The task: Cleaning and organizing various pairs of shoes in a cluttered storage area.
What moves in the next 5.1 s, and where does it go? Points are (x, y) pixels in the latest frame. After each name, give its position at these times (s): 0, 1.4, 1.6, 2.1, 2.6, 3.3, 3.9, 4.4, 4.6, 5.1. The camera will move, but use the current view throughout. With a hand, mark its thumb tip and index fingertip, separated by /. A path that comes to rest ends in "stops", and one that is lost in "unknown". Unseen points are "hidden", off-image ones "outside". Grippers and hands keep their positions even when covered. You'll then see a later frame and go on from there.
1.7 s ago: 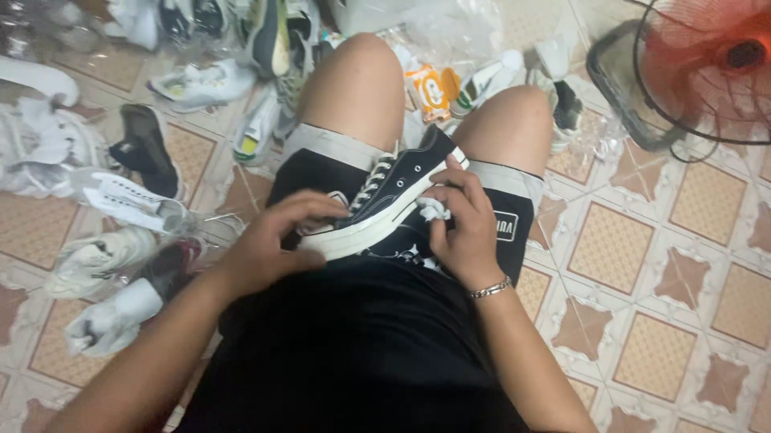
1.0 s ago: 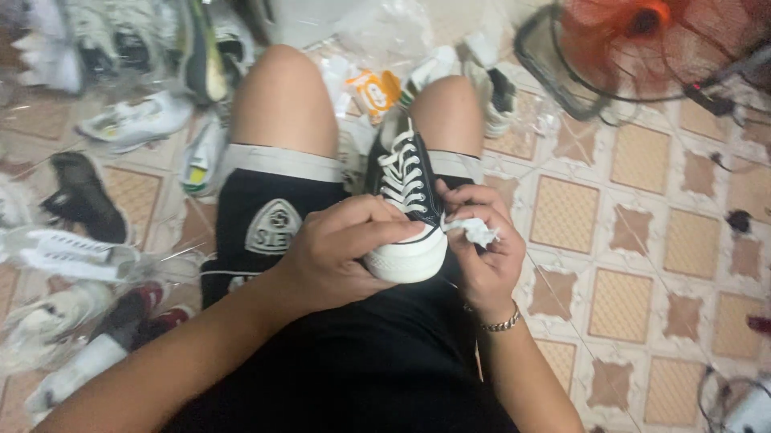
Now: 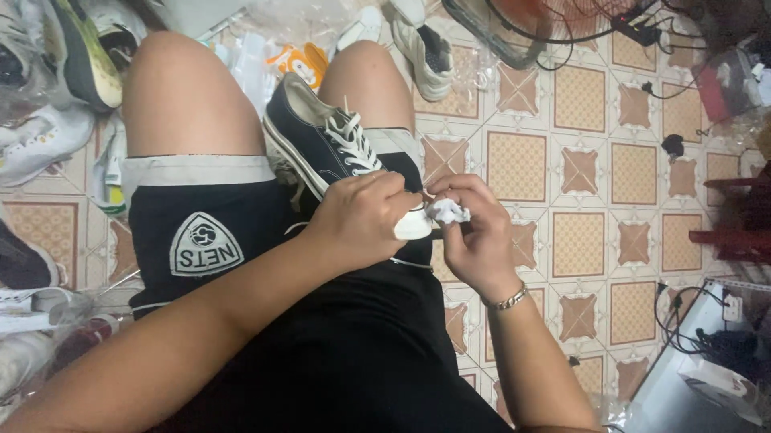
black canvas sneaker with white sole: (337, 154) (329, 134) (326, 130) (347, 168) (336, 195) (351, 207) (360, 212) (365, 209) stops
crumpled white wipe: (447, 213) (449, 209) (426, 225) (466, 205) (474, 189) (429, 207) (444, 196) (439, 198) (431, 209) (452, 204)
left hand: (414, 223)/(415, 205) (416, 211)/(415, 201) (415, 200)/(409, 197) (277, 160)/(304, 106) (331, 233)/(305, 174) (335, 260)/(327, 204) (347, 269)/(336, 211) (349, 272)/(339, 217) (352, 272)/(339, 217) (351, 266)/(337, 212)
right hand: (442, 208)/(432, 201) (450, 207)/(439, 199) (431, 221)/(419, 208) (457, 194)/(450, 193) (454, 177)/(459, 172) (416, 201)/(415, 195) (428, 197)/(424, 191) (429, 196)/(423, 189) (420, 207)/(414, 201) (441, 204)/(430, 200)

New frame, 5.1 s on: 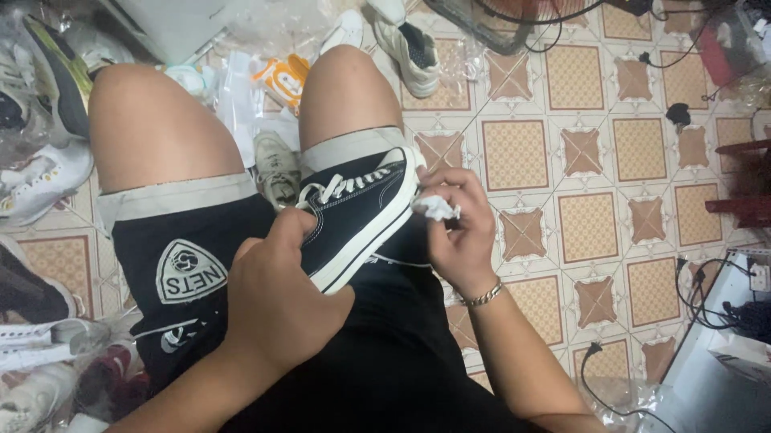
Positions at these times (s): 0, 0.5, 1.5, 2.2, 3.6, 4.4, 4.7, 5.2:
black canvas sneaker with white sole: (349, 223) (352, 222) (364, 226) (383, 210) (374, 211) (366, 207) (359, 207) (349, 213)
crumpled white wipe: (436, 208) (419, 237) (447, 245) (455, 251) (444, 258) (434, 268) (423, 282) (424, 228)
left hand: (339, 282)/(318, 231) (340, 285)/(323, 234) (396, 309)/(341, 197) (419, 281)/(367, 183) (412, 287)/(357, 184) (402, 283)/(351, 188) (398, 284)/(348, 189) (371, 284)/(329, 194)
right hand: (425, 210)/(413, 207) (420, 225)/(406, 216) (411, 250)/(412, 241) (432, 246)/(421, 237) (433, 255)/(411, 244) (424, 260)/(402, 249) (414, 263)/(399, 252) (429, 227)/(412, 214)

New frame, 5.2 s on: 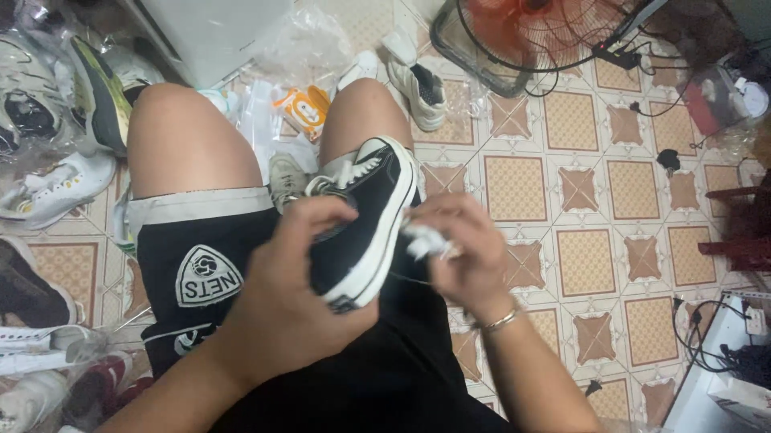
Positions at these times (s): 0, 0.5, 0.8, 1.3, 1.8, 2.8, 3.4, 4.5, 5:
black canvas sneaker with white sole: (361, 223) (118, 50) outside (254, 10) (368, 83) (333, 40) stops
crumpled white wipe: (426, 242) (388, 126) hidden hidden hidden hidden hidden hidden hidden
clear plastic bag: hidden hidden hidden hidden hidden (207, 118) outside outside outside
left hand: (378, 288)/(346, 204) (169, 95)/(112, 48) (205, 82)/(184, 59) (282, 155)/(285, 122) (200, 140)/(199, 145) (219, 111)/(202, 101) (243, 60)/(238, 20) outside outside
right hand: (431, 241)/(416, 228) (402, 139)/(395, 117) (339, 168)/(338, 162) (301, 152)/(303, 144) (386, 162)/(402, 150) (345, 107)/(356, 98) outside/(288, 2) outside outside

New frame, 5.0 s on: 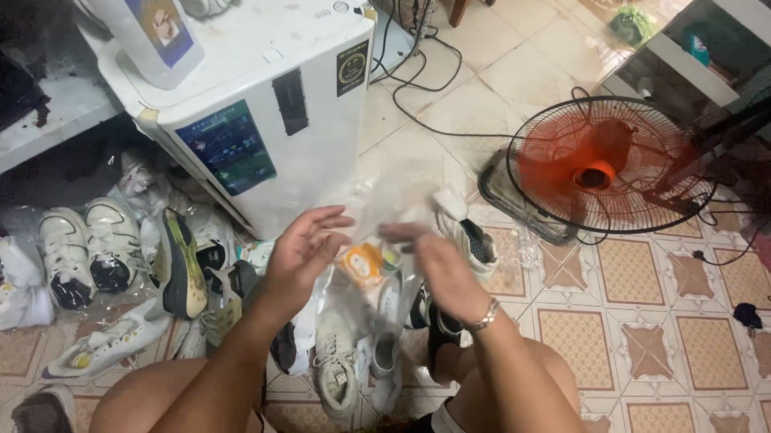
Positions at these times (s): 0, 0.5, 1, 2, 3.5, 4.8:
black canvas sneaker with white sole: (443, 315) (443, 315) (443, 315) (443, 315) (408, 289) (356, 256)
clear plastic bag: (392, 235) (354, 271) (349, 277) (370, 257) (328, 311) (363, 278)
left hand: (339, 239)/(343, 209) (356, 252)/(349, 251) (355, 263)/(348, 265) (312, 238)/(325, 221) (318, 272)/(334, 237) (385, 328)/(421, 283)
right hand: (420, 238)/(386, 230) (373, 297)/(363, 270) (344, 297)/(355, 263) (425, 238)/(426, 199) (463, 271)/(467, 274) (380, 291)/(381, 284)

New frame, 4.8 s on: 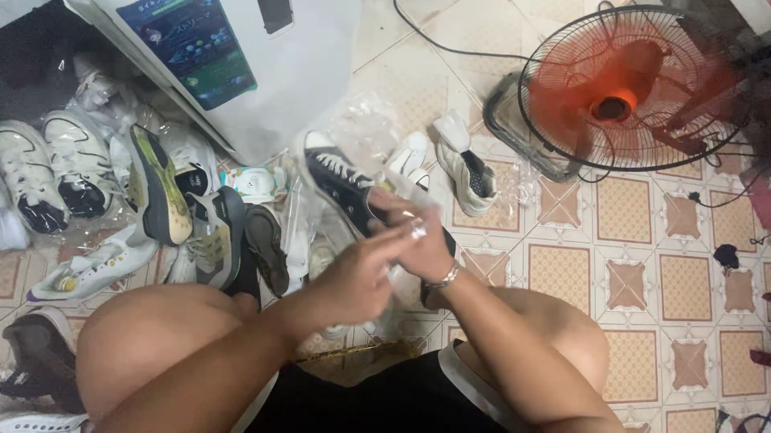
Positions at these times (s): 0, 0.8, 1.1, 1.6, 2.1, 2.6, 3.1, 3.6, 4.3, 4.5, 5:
black canvas sneaker with white sole: (349, 192) (357, 216) (360, 218) (326, 214) (352, 203) (351, 241) hidden hidden hidden hidden hidden
black canvas sneaker with white sole: (418, 184) (418, 184) (418, 184) (418, 205) (425, 204) (468, 247) (396, 299) (342, 247) (308, 246) (306, 235) (345, 334)
clear plastic bag: (355, 216) (365, 223) (364, 220) (337, 207) (358, 204) (361, 232) (344, 255) (364, 262) (340, 246) (333, 243) (380, 276)
left hand: (378, 271)/(421, 226) (326, 226)/(337, 164) (327, 227)/(345, 176) (311, 201)/(316, 148) (321, 207)/(336, 159) (332, 221)/(341, 176) (366, 262)/(387, 203) (368, 271)/(400, 217) (368, 268)/(399, 220) (373, 276)/(410, 226) (349, 248)/(373, 197)
right hand: (373, 230)/(374, 223) (360, 219)/(368, 227) (361, 211)/(367, 195) (407, 255)/(425, 244) (418, 229)/(428, 232) (537, 212)/(543, 233) (432, 229)/(432, 238) (360, 255)/(361, 241) (376, 225)/(369, 223) (368, 220)/(361, 215) (360, 259)/(360, 242)

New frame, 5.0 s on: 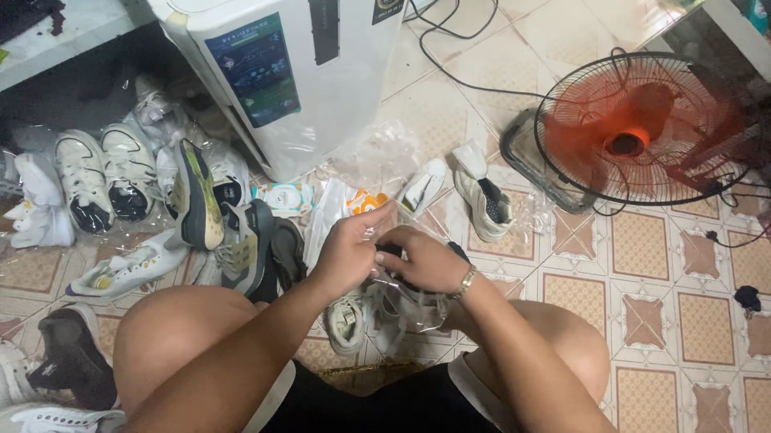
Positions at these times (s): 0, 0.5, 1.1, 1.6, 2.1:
black canvas sneaker with white sole: (392, 267) (366, 234) (389, 282) (394, 278) (404, 292)
clear plastic bag: (398, 277) (374, 245) (389, 270) (394, 273) (404, 292)
left hand: (371, 248)/(395, 203) (340, 220)/(361, 171) (364, 243)/(385, 245) (413, 248)/(402, 221) (404, 252)/(406, 251)
right hand: (380, 260)/(380, 246) (380, 296)/(394, 277) (405, 239)/(404, 199) (400, 249)/(397, 249) (409, 232)/(409, 248)

